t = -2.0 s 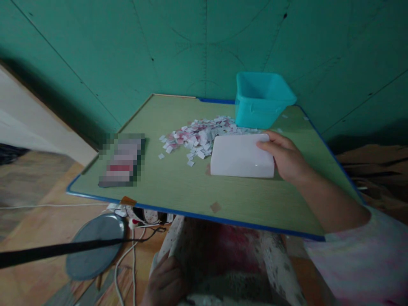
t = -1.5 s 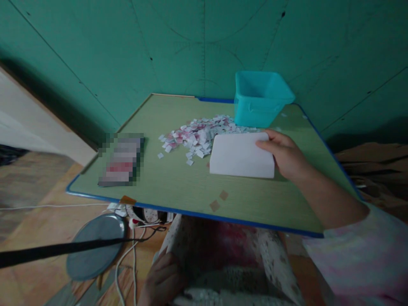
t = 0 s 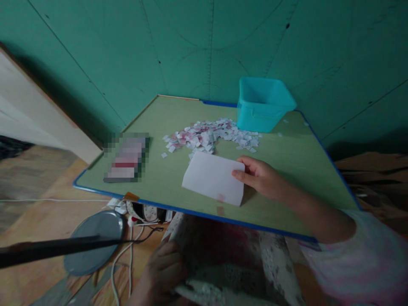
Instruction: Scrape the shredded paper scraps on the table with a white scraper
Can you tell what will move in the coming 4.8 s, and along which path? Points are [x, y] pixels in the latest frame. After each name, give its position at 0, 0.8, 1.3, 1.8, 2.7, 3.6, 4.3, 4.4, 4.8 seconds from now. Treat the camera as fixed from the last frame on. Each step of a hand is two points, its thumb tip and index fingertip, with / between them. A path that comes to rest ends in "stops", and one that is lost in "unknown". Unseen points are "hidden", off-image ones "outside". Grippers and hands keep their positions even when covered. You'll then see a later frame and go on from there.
white plastic scraper: [214, 178] [208, 192] [215, 178] [211, 185] [208, 197] [240, 155] [244, 164] [246, 170] [247, 174]
small pink paper scrap: hidden [211, 167] [211, 167] [211, 167] [211, 167] [211, 167] [209, 182] [212, 198] [211, 201]
left hand: [197, 296]/[181, 294] [201, 289]/[182, 292] [202, 279]/[183, 291] [202, 282]/[183, 292] [203, 275]/[185, 288] [199, 277]/[180, 284] stops
right hand: [230, 173]/[233, 175] [226, 188]/[230, 190] [234, 178]/[236, 181] [229, 180]/[233, 183] [227, 195]/[230, 196] [254, 145]/[255, 146] [258, 149]/[260, 149] [257, 151]/[259, 151] [255, 156]/[257, 155]

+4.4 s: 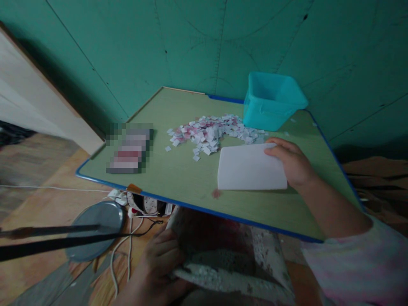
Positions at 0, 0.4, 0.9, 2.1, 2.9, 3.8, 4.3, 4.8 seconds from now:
white plastic scraper: [251, 167] [252, 172] [250, 172] [241, 180] [239, 183] [240, 177] [247, 173] [245, 176]
small pink paper scrap: [216, 194] [215, 197] [215, 199] [208, 208] [207, 204] [208, 204] [211, 199] [208, 206]
left hand: [198, 272]/[181, 277] [200, 273]/[179, 277] [200, 273]/[181, 277] [199, 267]/[182, 276] [194, 263]/[180, 272] [190, 263]/[178, 275] [194, 263]/[179, 276] [194, 262]/[177, 279]
right hand: [265, 149]/[266, 149] [263, 154]/[264, 153] [261, 154]/[261, 153] [250, 163]/[253, 164] [249, 166]/[252, 169] [252, 162]/[255, 162] [259, 157]/[262, 158] [256, 161]/[260, 162]

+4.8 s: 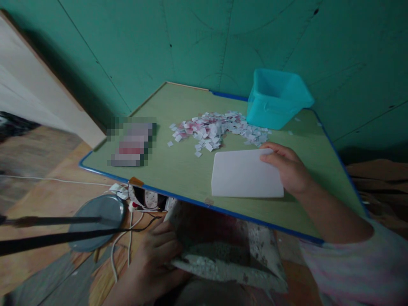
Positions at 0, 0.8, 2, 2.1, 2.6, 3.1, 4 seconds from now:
white plastic scraper: [247, 173] [238, 190] [234, 173] [229, 172] [218, 184] [217, 186] [247, 135]
small pink paper scrap: [209, 201] [207, 213] hidden hidden hidden hidden hidden
right hand: [258, 158]/[262, 160] [249, 171]/[253, 177] [250, 161]/[252, 164] [247, 163]/[250, 167] [237, 176]/[243, 183] [237, 180]/[241, 186] [267, 139]/[266, 141]

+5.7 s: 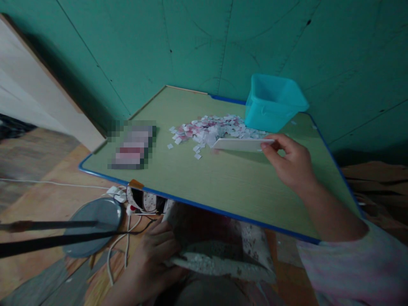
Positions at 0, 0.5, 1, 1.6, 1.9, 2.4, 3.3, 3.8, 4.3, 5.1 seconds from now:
white plastic scraper: [244, 144] [237, 148] [240, 155] [239, 166] [241, 168] [240, 172] [237, 171] [236, 171] [238, 175] [240, 169]
patterned fabric bag: [217, 240] [218, 240] [217, 238] [219, 245] stops
small pink paper scrap: [217, 151] [210, 175] [209, 173] [211, 193] [211, 193] [209, 198] [206, 196] [205, 198] [209, 202] [207, 197]
left hand: [188, 252]/[173, 267] [188, 252]/[174, 267] [191, 253]/[174, 266] [192, 257]/[176, 267] stops
right hand: [262, 144]/[261, 142] [260, 147]/[261, 151] [259, 150]/[259, 150] [257, 154]/[258, 155] [256, 155]/[257, 156] [253, 158]/[253, 159] [253, 157]/[253, 158] [252, 159]/[252, 160] [253, 160]/[254, 162] [257, 156]/[256, 155]

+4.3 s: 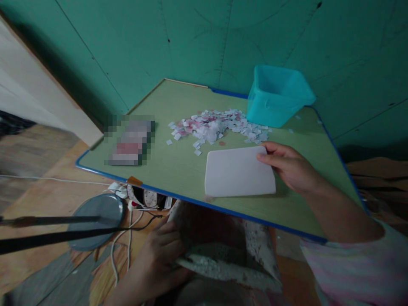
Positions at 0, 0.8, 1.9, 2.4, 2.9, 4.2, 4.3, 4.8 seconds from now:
white plastic scraper: [239, 172] [242, 165] [236, 180] [239, 175] [238, 182] [237, 161] [237, 155] [234, 156]
small pink paper scrap: [209, 199] [208, 194] hidden [208, 200] [209, 211] hidden hidden hidden
right hand: [255, 156]/[256, 158] [259, 152]/[258, 151] [253, 162]/[253, 163] [253, 159]/[254, 161] [253, 166]/[254, 168] [256, 149]/[256, 147] [257, 147]/[258, 145] [251, 152]/[250, 149]

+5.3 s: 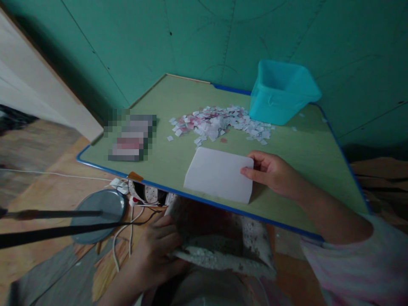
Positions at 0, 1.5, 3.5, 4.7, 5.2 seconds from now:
white plastic scraper: [219, 175] [238, 148] [221, 169] [232, 147] [256, 132]
patterned fabric bag: [219, 235] [217, 230] [206, 225] hidden [213, 232]
small pink paper scrap: hidden [207, 170] [203, 196] hidden hidden
left hand: [190, 247]/[177, 261] [187, 243]/[176, 254] [178, 243]/[168, 249] unknown
right hand: [238, 172]/[242, 170] [256, 143]/[259, 142] [240, 167]/[246, 168] [253, 147]/[257, 147] [275, 129]/[276, 132]

